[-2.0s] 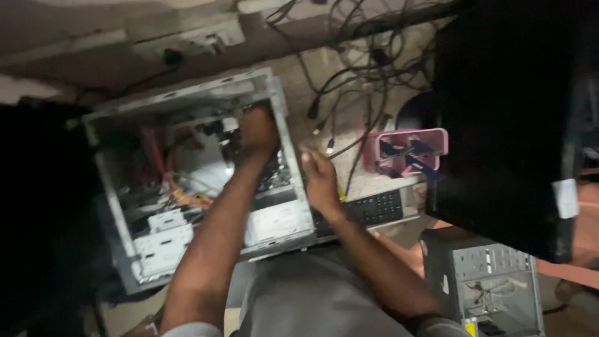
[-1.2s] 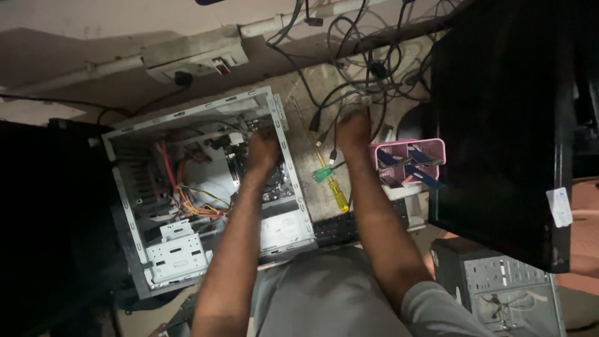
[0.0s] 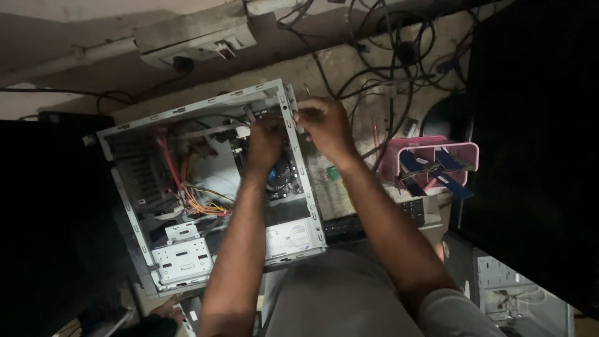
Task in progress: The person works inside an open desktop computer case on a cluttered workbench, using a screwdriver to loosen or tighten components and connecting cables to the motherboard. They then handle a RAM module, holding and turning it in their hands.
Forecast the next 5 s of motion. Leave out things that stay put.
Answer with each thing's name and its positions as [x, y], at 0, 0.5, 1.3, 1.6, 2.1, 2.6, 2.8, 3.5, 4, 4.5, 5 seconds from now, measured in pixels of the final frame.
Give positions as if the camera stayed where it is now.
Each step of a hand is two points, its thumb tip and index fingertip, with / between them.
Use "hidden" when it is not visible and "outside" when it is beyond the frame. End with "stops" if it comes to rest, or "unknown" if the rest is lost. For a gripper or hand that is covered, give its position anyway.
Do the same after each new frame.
left hand: [289, 119]/[292, 119] [288, 121]/[292, 129] [287, 124]/[294, 124] [288, 120]/[292, 119] [291, 124]/[297, 126] [290, 124]/[297, 127] [286, 113]/[298, 122] [291, 103]/[305, 111] [281, 99]/[302, 109] [283, 95]/[304, 117] [292, 96]/[296, 110]
right hand: [296, 116]/[296, 110] [316, 124]/[313, 117] [293, 101]/[293, 96] [295, 98]/[294, 88] [292, 94]/[295, 84] [292, 102]/[288, 90] [291, 107]/[284, 93] [298, 104]/[294, 109] [295, 108]/[294, 111] [293, 108]/[289, 110] [302, 96]/[304, 102]

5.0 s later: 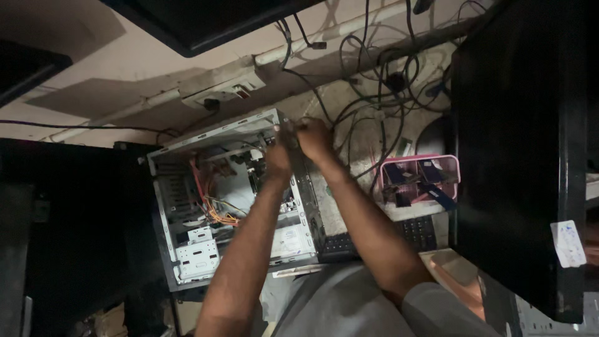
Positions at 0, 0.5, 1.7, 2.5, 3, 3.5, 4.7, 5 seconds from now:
left hand: [282, 120]/[292, 133] [287, 125]/[286, 116] [281, 125]/[296, 128] [296, 142]/[296, 140] [303, 152]/[298, 143] [289, 152]/[289, 150] [293, 156]/[293, 164] [294, 155]/[293, 161]
right hand: [287, 119]/[291, 124] [290, 125]/[289, 125] [295, 127]/[293, 126] [283, 126]/[280, 125] [297, 148]/[291, 145] [301, 185]/[298, 177] [349, 135]/[362, 130] [348, 130]/[358, 129]

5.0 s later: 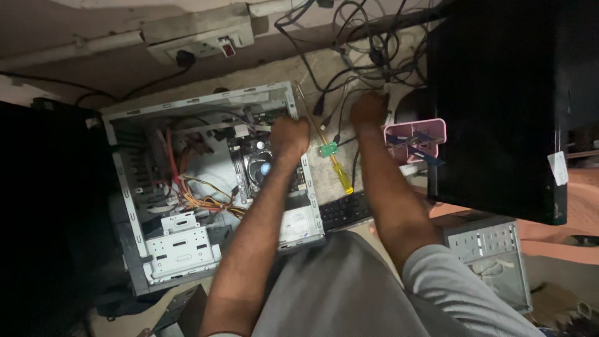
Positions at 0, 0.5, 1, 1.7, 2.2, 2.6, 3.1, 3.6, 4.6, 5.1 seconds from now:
yellow screwdriver: [332, 157] [332, 157] [332, 157] [332, 157] [332, 157] [332, 157] [332, 159] [381, 177] [512, 184] [496, 183]
small screw: hidden hidden hidden hidden hidden hidden hidden hidden [304, 183] [281, 197]
left hand: [303, 119]/[295, 127] [304, 119]/[297, 128] [305, 117]/[297, 126] [309, 114]/[299, 118] [296, 119]/[288, 136] [359, 212]/[363, 199] [336, 204]/[334, 197] [323, 190]/[321, 183] [281, 190]/[275, 189] [281, 195]/[270, 195]
right hand: [356, 94]/[364, 95] [357, 84]/[364, 82] [343, 153]/[333, 141] [342, 157]/[340, 151] [357, 173]/[353, 171] [352, 193]/[351, 198] [343, 198]/[351, 181] [406, 191]/[414, 172] outside [576, 203]/outside

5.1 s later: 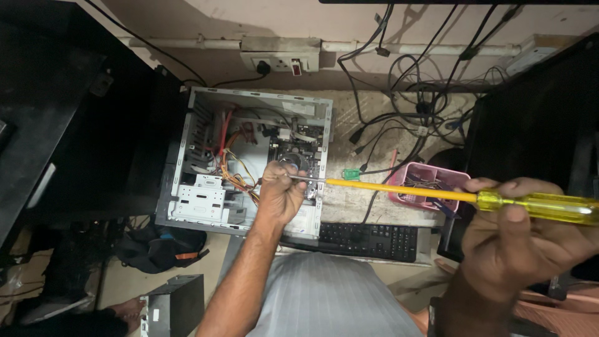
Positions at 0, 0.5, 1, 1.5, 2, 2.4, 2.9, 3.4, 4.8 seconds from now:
yellow screwdriver: [463, 197] [469, 190] [503, 158] [488, 143] [442, 131] [418, 122] [407, 119] [359, 108] [353, 75]
small screw: [289, 177] [293, 176] [341, 115] [367, 99] [362, 109] [360, 106] [354, 105] hidden hidden
left hand: [290, 176]/[281, 172] [295, 179]/[288, 173] [319, 158]/[310, 144] [337, 138]/[325, 128] [336, 134]/[324, 132] [335, 135]/[322, 134] [335, 136]/[324, 136] [334, 134]/[325, 125] [334, 134]/[327, 130]
right hand: [509, 207]/[540, 201] [515, 195]/[582, 181] [543, 171]/outside [528, 150]/outside [462, 131]/[516, 127] [427, 123]/[472, 113] [416, 120]/[456, 107] [358, 107]/[372, 78] [344, 61]/[350, 25]

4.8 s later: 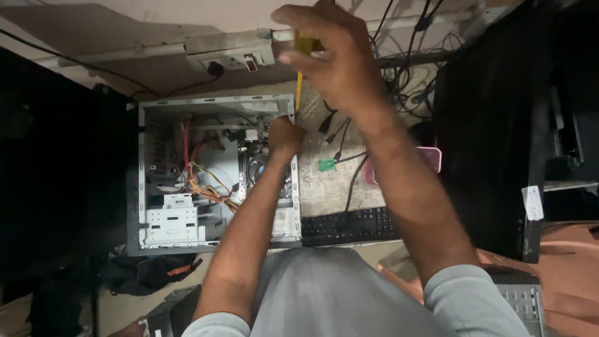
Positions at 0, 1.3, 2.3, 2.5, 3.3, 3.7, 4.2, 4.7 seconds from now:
yellow screwdriver: [301, 71] [307, 62] [304, 71] [293, 77] [286, 71] [298, 83] [413, 123] [468, 183]
left hand: [300, 129]/[293, 125] [299, 130]/[293, 125] [296, 130]/[292, 126] [296, 130]/[292, 125] [296, 129]/[294, 124] [297, 128]/[292, 123] [305, 142]/[295, 125] [338, 176]/[340, 175]
right hand: [286, 59]/[284, 20] [299, 48]/[293, 6] [289, 58]/[289, 16] [288, 68]/[269, 45] [285, 58]/[284, 17] [295, 70]/[283, 28] [423, 109]/[477, 79] [498, 184]/[581, 185]

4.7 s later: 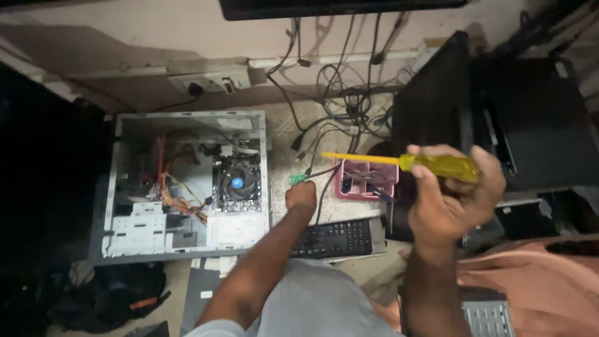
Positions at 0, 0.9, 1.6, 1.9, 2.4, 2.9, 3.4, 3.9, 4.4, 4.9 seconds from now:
yellow screwdriver: [398, 161] [390, 168] [393, 156] [388, 158] [380, 158] [372, 159] [370, 161] [374, 158] [380, 156] [357, 153]
left hand: [308, 188]/[310, 188] [315, 180]/[309, 181] [302, 167]/[307, 165] stops
right hand: [422, 162]/[474, 152] [415, 165]/[453, 149] [423, 151]/[465, 139] [418, 152]/[460, 140] [405, 156]/[445, 145] [394, 156]/[431, 144] [391, 159]/[428, 145] [395, 155]/[433, 141] [404, 151]/[442, 138] [375, 156]/[395, 124]

